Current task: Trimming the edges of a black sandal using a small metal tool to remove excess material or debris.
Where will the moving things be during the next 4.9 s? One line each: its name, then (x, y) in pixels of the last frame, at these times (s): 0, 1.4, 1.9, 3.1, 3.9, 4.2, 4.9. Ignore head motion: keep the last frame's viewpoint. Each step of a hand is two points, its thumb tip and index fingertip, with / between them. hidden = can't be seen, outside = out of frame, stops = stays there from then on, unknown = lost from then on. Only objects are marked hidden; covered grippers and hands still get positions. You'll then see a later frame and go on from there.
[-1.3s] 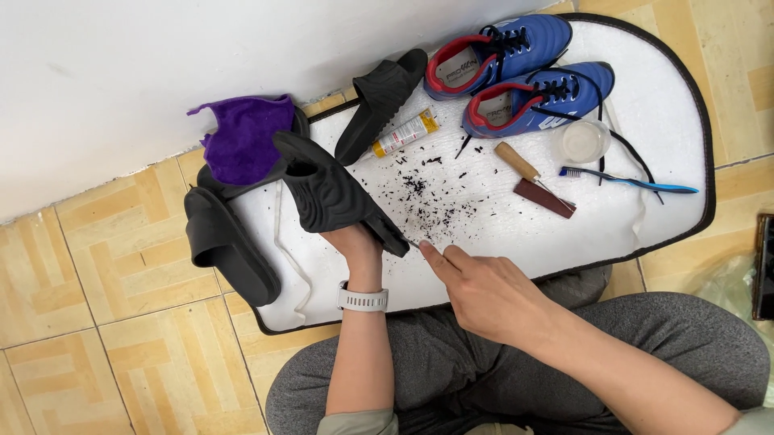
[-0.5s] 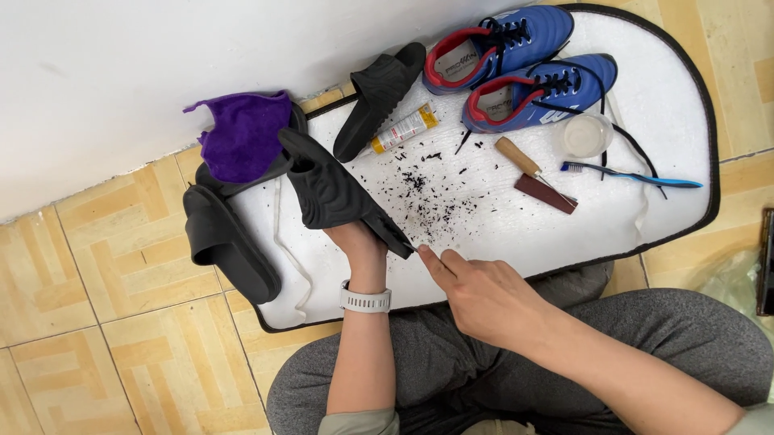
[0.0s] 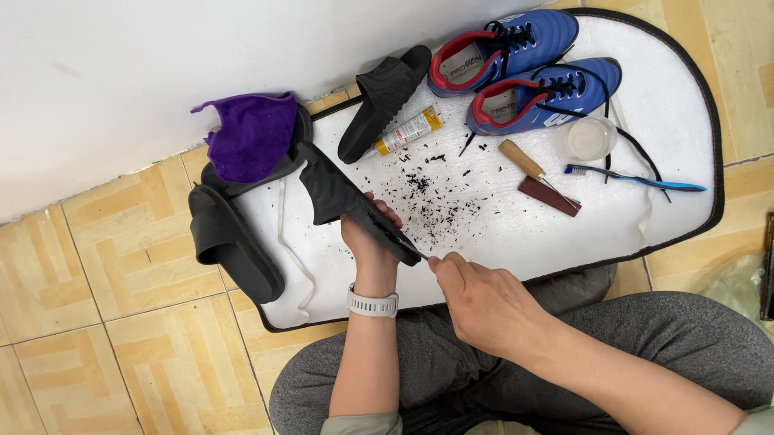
black slide sandal: (351, 203) (365, 209) (363, 209) (373, 209) stops
wooden-handled metal trimming tool: (440, 266) (438, 259) (439, 272) (444, 274) (447, 283) stops
left hand: (354, 204)/(373, 197) (368, 210)/(390, 206) (371, 207)/(387, 204) (383, 208)/(398, 204) (380, 204)/(401, 198) (388, 204)/(401, 200) (379, 203)/(394, 198)
right hand: (460, 288)/(439, 265) (439, 272)/(431, 270) (439, 282)/(426, 271) (436, 280)/(429, 276) (438, 289)/(434, 287) (436, 286)/(432, 286) (439, 291)/(437, 292)

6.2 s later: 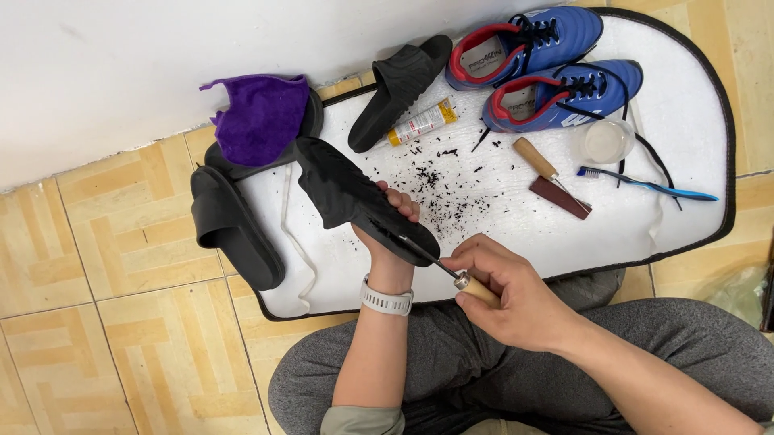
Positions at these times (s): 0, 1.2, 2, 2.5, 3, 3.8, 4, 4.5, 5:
black slide sandal: (358, 201) (362, 203) (353, 198) (374, 192) (381, 187) (416, 191) (402, 195) (354, 210) (364, 213)
wooden-handled metal trimming tool: (461, 279) (441, 277) (463, 268) (475, 210) (464, 232) (486, 192) (479, 195) (455, 277) (442, 281)
left hand: (362, 191)/(383, 188) (371, 198)/(389, 188) (354, 192)/(368, 182) (376, 188)/(390, 183) (391, 189)/(401, 188) (411, 189)/(426, 193) (407, 189)/(423, 194) (351, 206)/(381, 189) (359, 214)/(389, 194)
right hand: (460, 294)/(448, 271) (451, 296)/(449, 276) (470, 280)/(462, 268) (461, 224)/(460, 211) (461, 230)/(455, 223) (484, 206)/(489, 198) (464, 212)/(480, 209) (468, 293)/(476, 282) (450, 298)/(455, 276)

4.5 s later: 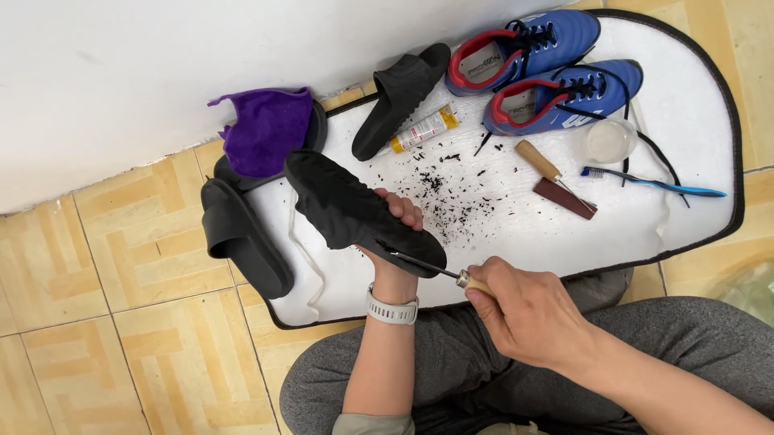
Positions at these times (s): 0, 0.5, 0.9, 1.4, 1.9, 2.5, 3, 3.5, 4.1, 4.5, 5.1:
black slide sandal: (359, 215) (369, 218) (370, 217) (353, 219) (357, 218) (372, 219) (365, 207) (380, 186) (387, 184) (374, 186) (371, 188)
wooden-handled metal trimming tool: (461, 279) (448, 283) (447, 284) (454, 284) (456, 284) (450, 282) (461, 280) (491, 241) (473, 237) (461, 263) (458, 248)
left hand: (357, 211)/(385, 194) (364, 219)/(393, 198) (368, 215)/(394, 198) (349, 219)/(374, 199) (355, 218)/(380, 198) (371, 213)/(395, 200) (356, 204)/(383, 190) (375, 158)/(348, 143) (364, 177)/(348, 168) (357, 182)/(349, 175) (358, 193)/(362, 187)
right hand: (475, 295)/(482, 283) (457, 300)/(461, 278) (454, 291)/(461, 295) (464, 297)/(468, 288) (465, 298)/(462, 288) (457, 297)/(456, 286) (468, 278)/(485, 314) (501, 243)/(496, 249) (475, 246)/(476, 236) (464, 265)/(470, 273) (462, 258)/(464, 251)

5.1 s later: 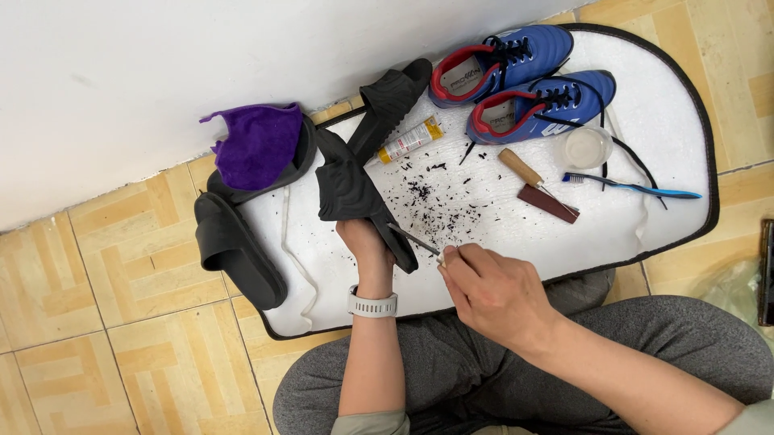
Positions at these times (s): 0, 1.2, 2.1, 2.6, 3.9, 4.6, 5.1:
black slide sandal: (362, 198) (342, 210) (362, 218) (364, 218) (363, 219) (370, 219) (369, 202)
wooden-handled metal trimming tool: (443, 255) (462, 294) (443, 274) (439, 279) (439, 278) (435, 280) (453, 255)
left hand: (349, 203)/(353, 197) (348, 208)/(363, 204) (363, 215)/(382, 210) (370, 215)/(385, 207) (360, 212)/(384, 204) (376, 214)/(394, 205) (361, 206)/(378, 199)
right hand: (448, 265)/(448, 258) (468, 301)/(473, 302) (443, 272)/(452, 280) (440, 287)/(451, 280) (442, 294)/(451, 289) (439, 293)/(447, 285) (457, 265)/(458, 259)

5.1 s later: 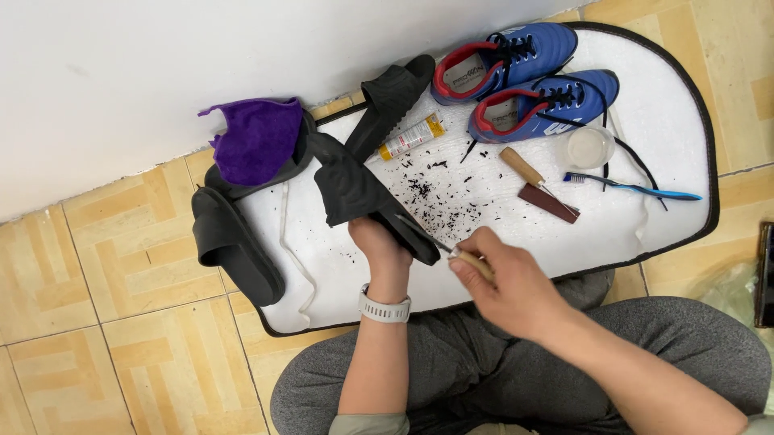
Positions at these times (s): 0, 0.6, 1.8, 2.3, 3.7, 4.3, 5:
black slide sandal: (369, 198) (419, 180) (379, 212) (377, 214) (360, 185) (345, 209) (352, 219)
wooden-handled metal trimming tool: (453, 253) (495, 198) (466, 279) (464, 275) (426, 273) (429, 288) (430, 287)
left hand: (361, 202)/(378, 196) (356, 201)/(397, 183) (344, 191)/(398, 185) (341, 195)/(393, 185) (343, 199)/(369, 213) (340, 222)/(370, 228) (354, 230)/(378, 231)
right hand: (458, 263)/(459, 257) (482, 212)/(487, 225) (467, 290)/(469, 269) (469, 269)/(467, 275) (442, 291)/(412, 256) (430, 294)/(417, 276) (427, 281)/(426, 283)

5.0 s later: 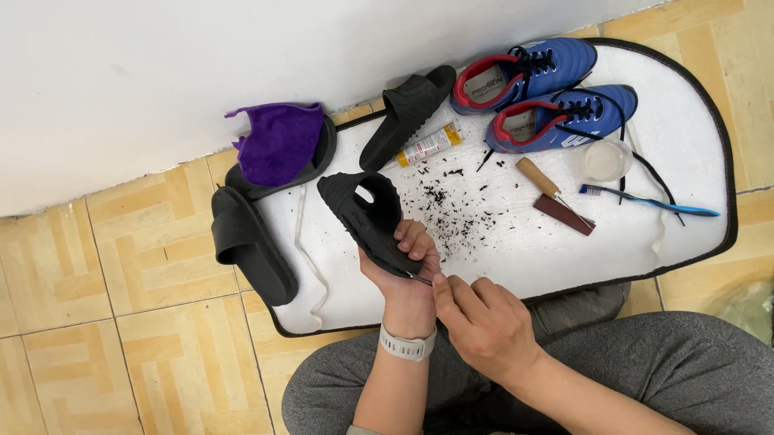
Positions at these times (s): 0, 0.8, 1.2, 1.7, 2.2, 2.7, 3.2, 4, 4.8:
black slide sandal: (368, 221) (377, 220) (369, 219) (374, 217) (373, 212) (369, 192) (362, 203) (367, 204) (400, 194)
wooden-handled metal trimming tool: (445, 289) (452, 283) (452, 287) (458, 283) (460, 281) (462, 288) (463, 287) (466, 278) (475, 256)
left hand: (368, 233)/(392, 234) (372, 229)/(407, 242) (368, 230)/(400, 240) (373, 229)/(410, 240) (369, 225)/(413, 235) (363, 215)/(404, 221) (355, 221)/(399, 225) (361, 222)/(402, 233) (389, 215)/(428, 226)
right hand: (442, 284)/(441, 285) (451, 281)/(445, 275) (452, 287)/(444, 279) (454, 283)/(448, 274) (460, 288)/(446, 270) (463, 292)/(455, 295) (470, 288)/(455, 273) (465, 268)/(457, 265) (481, 264)/(475, 261)

